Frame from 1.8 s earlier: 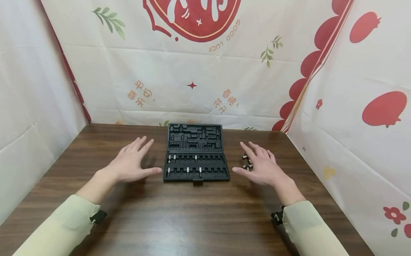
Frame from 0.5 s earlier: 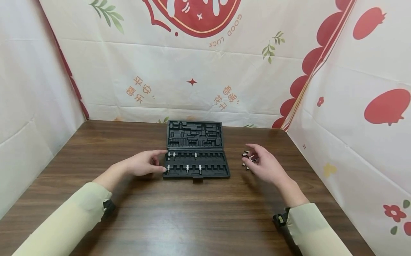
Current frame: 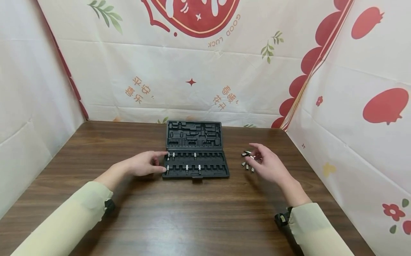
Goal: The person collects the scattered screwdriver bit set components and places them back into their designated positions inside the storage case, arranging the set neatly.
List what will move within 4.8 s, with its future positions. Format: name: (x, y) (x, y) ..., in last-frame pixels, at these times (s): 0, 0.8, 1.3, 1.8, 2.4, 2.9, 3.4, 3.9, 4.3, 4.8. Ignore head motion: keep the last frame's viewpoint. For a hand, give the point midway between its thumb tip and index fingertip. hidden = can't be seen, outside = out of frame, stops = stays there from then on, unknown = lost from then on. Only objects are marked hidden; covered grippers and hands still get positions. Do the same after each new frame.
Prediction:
silver screwdriver bit socket: hidden hidden (266, 164) (266, 164) (266, 164) (266, 164) (266, 164) (268, 161) (262, 153) (245, 146)
right hand: (254, 152) (263, 148) (270, 147) (275, 151) (275, 163) (274, 166) (275, 168) (277, 161) (270, 151) (252, 141)

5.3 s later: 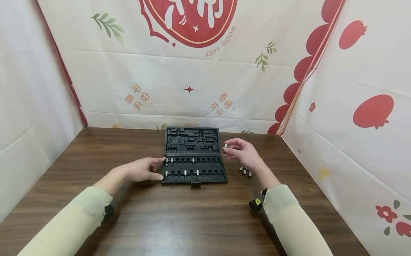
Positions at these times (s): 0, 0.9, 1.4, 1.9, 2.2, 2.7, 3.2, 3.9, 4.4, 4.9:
silver screwdriver bit socket: (225, 148) (202, 148) (193, 149) (185, 154) (180, 158) (178, 160) stops
right hand: (231, 147) (208, 146) (199, 149) (191, 154) (186, 158) (184, 159) (184, 159) (183, 154) stops

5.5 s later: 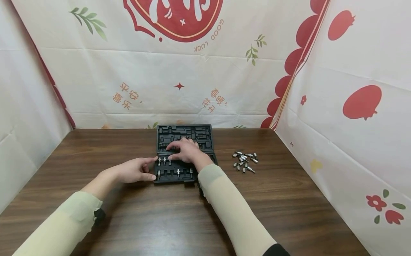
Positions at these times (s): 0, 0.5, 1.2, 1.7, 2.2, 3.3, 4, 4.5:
right hand: (174, 153) (174, 153) (174, 152) (173, 152) (173, 153) (173, 152) (179, 152) (196, 152)

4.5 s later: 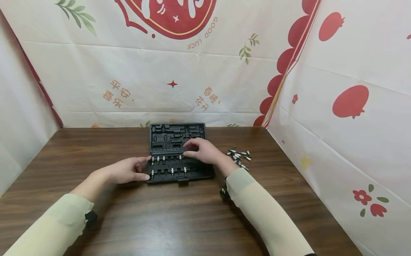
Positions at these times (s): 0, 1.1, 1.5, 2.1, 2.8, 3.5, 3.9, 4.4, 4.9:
short silver bit socket: (248, 152) (248, 152) (248, 152) (249, 152) (248, 147) (237, 140) (226, 142) (211, 143) (195, 145)
right hand: (190, 151) (246, 144) (253, 151) (257, 155) (255, 148) (243, 141) (231, 142) (217, 144) (201, 145)

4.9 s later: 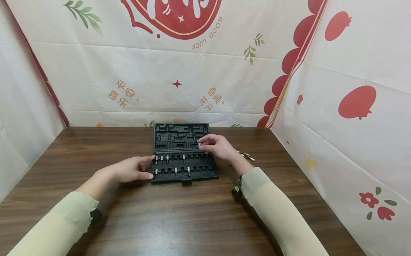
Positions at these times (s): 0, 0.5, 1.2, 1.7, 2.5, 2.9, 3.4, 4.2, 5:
short silver bit socket: (199, 145) (183, 148) (173, 156) stops
right hand: (205, 145) (189, 147) (179, 157) (179, 155) (178, 157) (179, 154) (178, 152) (178, 153) (186, 152)

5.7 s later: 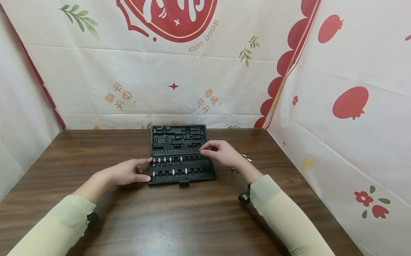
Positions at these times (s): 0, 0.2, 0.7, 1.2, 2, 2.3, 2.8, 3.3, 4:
silver screwdriver bit socket: (249, 159) (249, 159) (249, 159) (249, 159) (248, 161) (249, 160) (248, 157) (241, 153) (229, 146)
right hand: (208, 152) (219, 151) (245, 151) (256, 158) (256, 161) (256, 162) (255, 158) (249, 153) (234, 144)

